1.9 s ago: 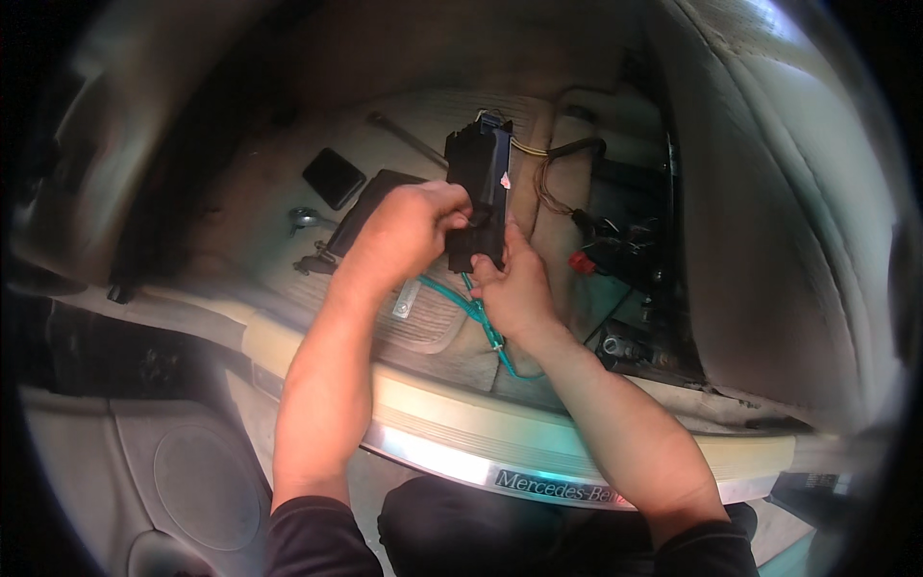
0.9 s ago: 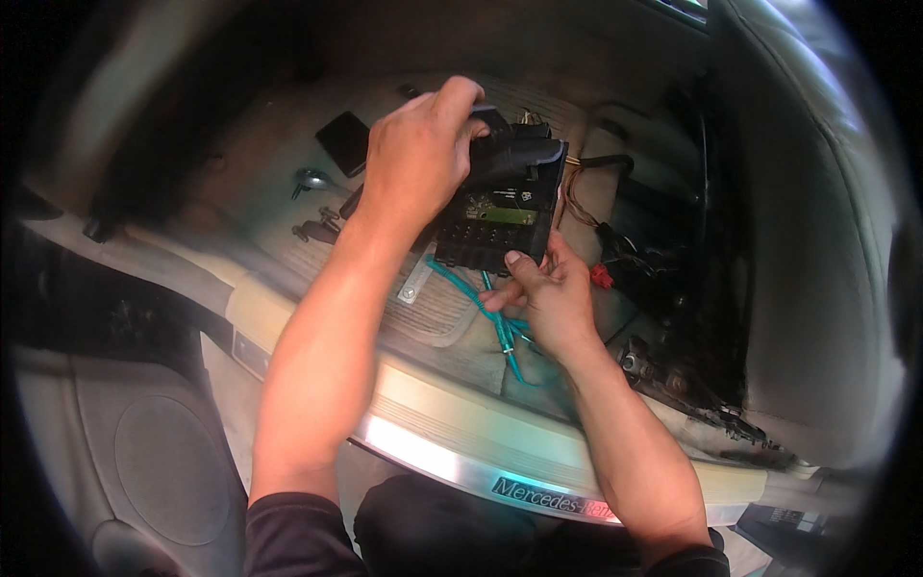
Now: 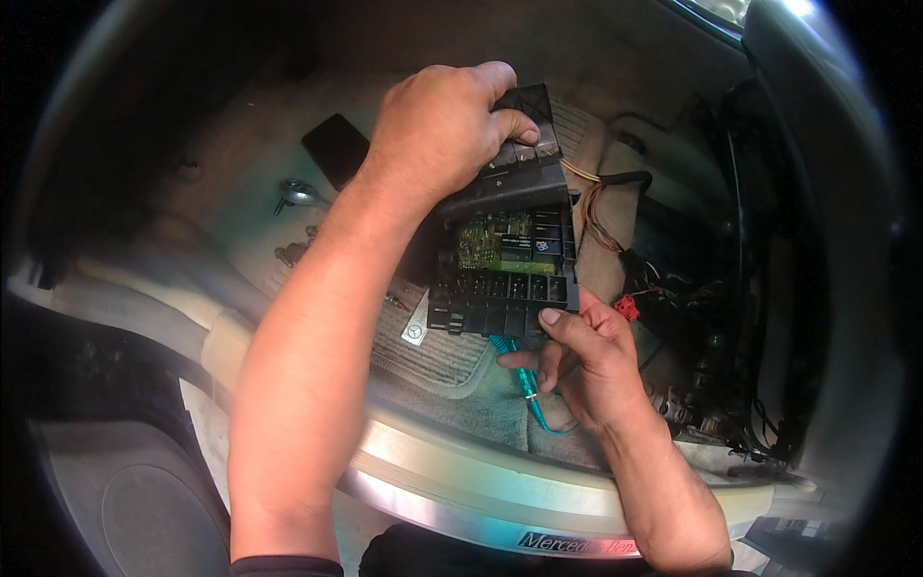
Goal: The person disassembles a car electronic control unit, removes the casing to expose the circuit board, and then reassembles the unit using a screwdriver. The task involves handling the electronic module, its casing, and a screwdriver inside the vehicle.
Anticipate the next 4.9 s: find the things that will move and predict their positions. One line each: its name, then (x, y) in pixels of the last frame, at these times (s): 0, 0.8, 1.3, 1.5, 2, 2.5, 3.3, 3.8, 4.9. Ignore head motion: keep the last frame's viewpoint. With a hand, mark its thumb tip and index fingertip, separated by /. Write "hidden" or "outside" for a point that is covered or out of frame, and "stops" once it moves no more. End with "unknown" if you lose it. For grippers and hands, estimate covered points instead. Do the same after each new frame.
black electronic control module with hinged cover: (505, 231) (505, 228) (526, 201) (523, 222) (532, 231) (526, 238) (526, 245) (521, 229) (518, 236)
left hand: (527, 126)/(502, 93) (532, 143)/(501, 115) (530, 126)/(491, 106) (561, 153)/(520, 132) (547, 134)/(506, 115) (555, 145)/(511, 124) (560, 140)/(513, 114) (525, 107)/(480, 95) (531, 119)/(490, 103)
right hand: (549, 314)/(530, 292) (546, 321)/(530, 297) (539, 333)/(532, 312) (572, 284)/(553, 300) (534, 304)/(512, 320) (535, 312)/(517, 321) (530, 318)/(513, 326) (546, 304)/(520, 318) (549, 316)/(522, 315)

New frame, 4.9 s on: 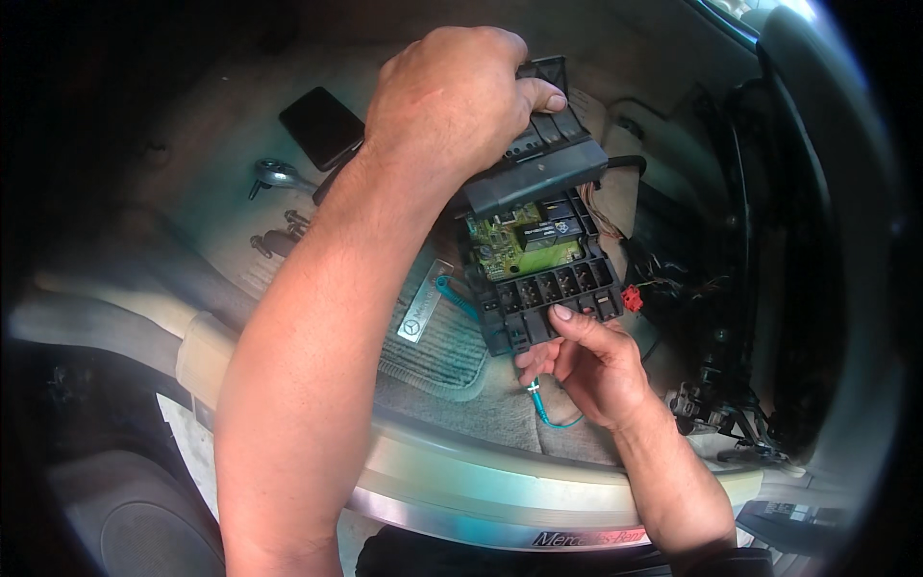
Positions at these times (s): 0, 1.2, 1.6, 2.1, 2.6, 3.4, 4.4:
black electronic control module with hinged cover: (531, 224) (538, 220) (566, 210) (560, 217) (559, 241) (551, 229) (528, 200)
left hand: (550, 98)/(502, 78) (539, 83)/(495, 75) (556, 66)/(501, 66) (588, 71)/(530, 65) (613, 96)/(588, 81) (608, 103)/(544, 87) (512, 60)/(465, 52)
right hand: (562, 311)/(530, 308) (545, 308)/(521, 321) (559, 306)/(532, 308) (557, 304)/(526, 306) (561, 302)/(512, 308) (537, 307)/(506, 316) (524, 287)/(500, 293)

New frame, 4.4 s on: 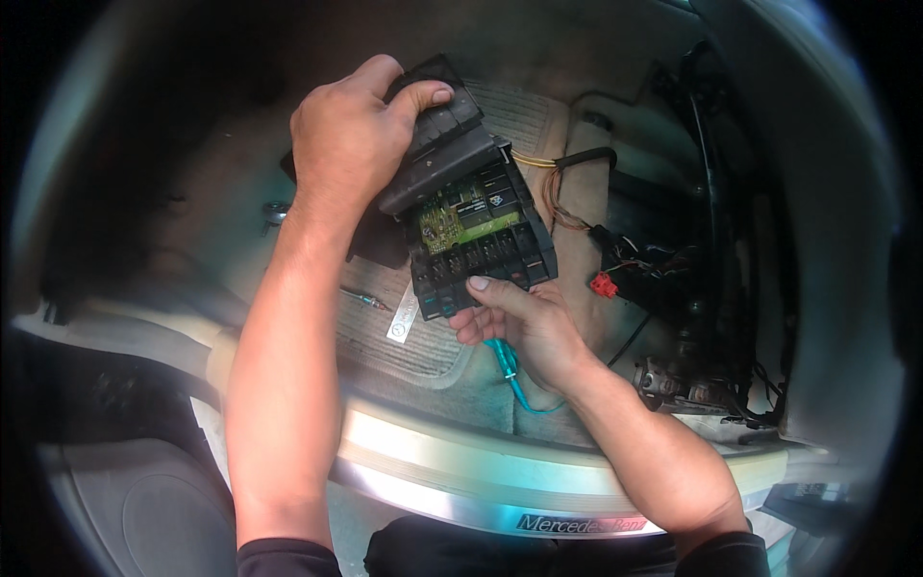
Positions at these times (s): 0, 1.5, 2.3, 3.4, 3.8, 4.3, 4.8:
black electronic control module with hinged cover: (469, 206) (465, 214) (468, 221) (474, 216) (482, 218) stops
left hand: (435, 91)/(398, 93) (466, 107)/(425, 106) (486, 111)/(443, 108) (464, 98)/(424, 101) (478, 101)/(438, 105) (495, 111)/(446, 113) (473, 107)/(422, 105)
right hand: (476, 282)/(463, 291) (490, 293)/(469, 302) (492, 296)/(470, 300) (486, 298)/(470, 303) stops

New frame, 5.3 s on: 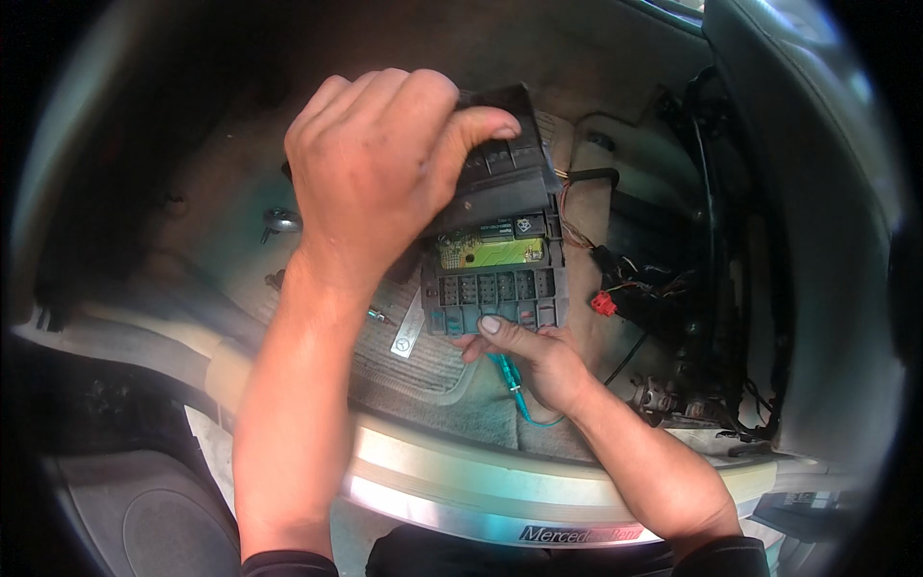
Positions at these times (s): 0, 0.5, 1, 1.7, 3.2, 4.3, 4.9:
black electronic control module with hinged cover: (493, 234) (488, 235) (484, 237) (490, 240) (522, 239) (584, 247) (587, 251)
left hand: (480, 117)/(439, 113) (458, 98)/(420, 96) (466, 100)/(420, 97) (484, 97)/(438, 96) (504, 141)/(453, 152) (571, 217)/(544, 198) (534, 248)/(545, 220)
right hand: (484, 325)/(470, 315) (495, 336)/(483, 311) (497, 339)/(484, 315) (512, 337)/(496, 323) (498, 331)/(551, 248) (590, 329)/(612, 271) (594, 342)/(615, 280)

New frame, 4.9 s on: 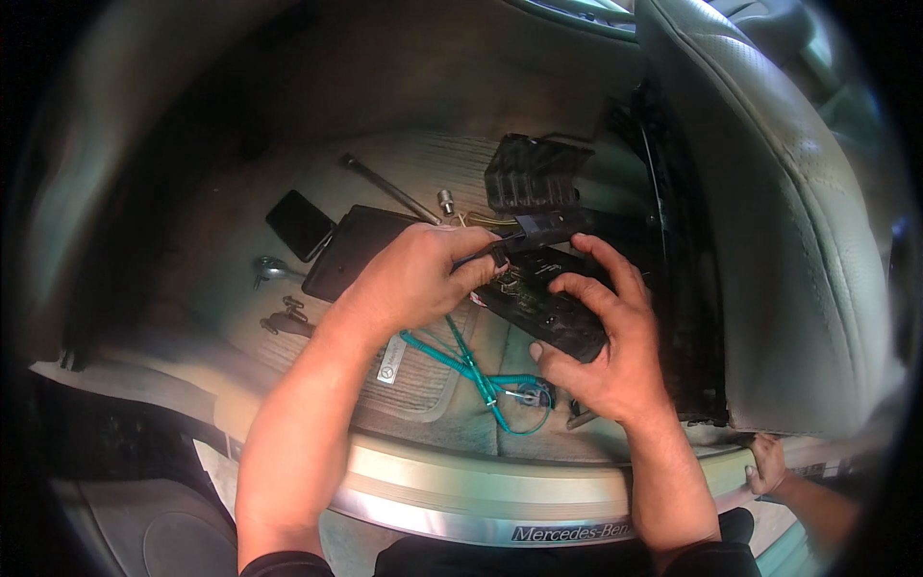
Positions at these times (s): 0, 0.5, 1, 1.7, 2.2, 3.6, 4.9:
black electronic control module with hinged cover: (537, 271) (542, 271) (532, 275) (519, 279) (515, 275) (510, 300) (502, 295)
left hand: (490, 275)/(498, 248) (492, 247)/(496, 230) (481, 247)/(480, 234) (459, 236)/(468, 221) (452, 243)/(457, 223) (471, 285)/(466, 218) (477, 266)/(458, 211)
right hand: (552, 351)/(564, 293) (521, 354)/(549, 289) (477, 398)/(530, 329) (477, 428)/(467, 412) (574, 307)/(568, 282) (546, 338)/(548, 297) (545, 349)/(603, 267)

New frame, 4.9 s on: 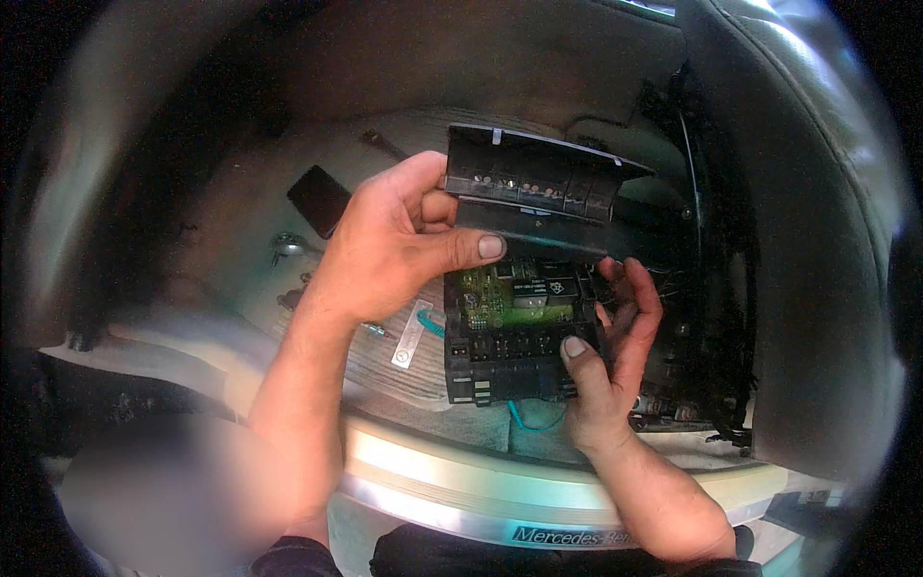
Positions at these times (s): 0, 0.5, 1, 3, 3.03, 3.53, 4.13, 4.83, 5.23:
left hand: (495, 253)/(478, 191) (491, 250)/(475, 185) (488, 254)/(475, 189) (487, 243)/(473, 183) (487, 242)/(474, 181) (482, 244)/(473, 180) (465, 271)/(479, 240) (482, 306)/(499, 246) (493, 291)/(505, 230)
right hand: (565, 347)/(633, 260) (557, 349)/(631, 265) (554, 354)/(633, 270) (554, 347)/(627, 266) (555, 347)/(629, 265) (554, 346)/(634, 262) (552, 323)/(632, 257) (603, 286)/(625, 250) (576, 276)/(569, 258)

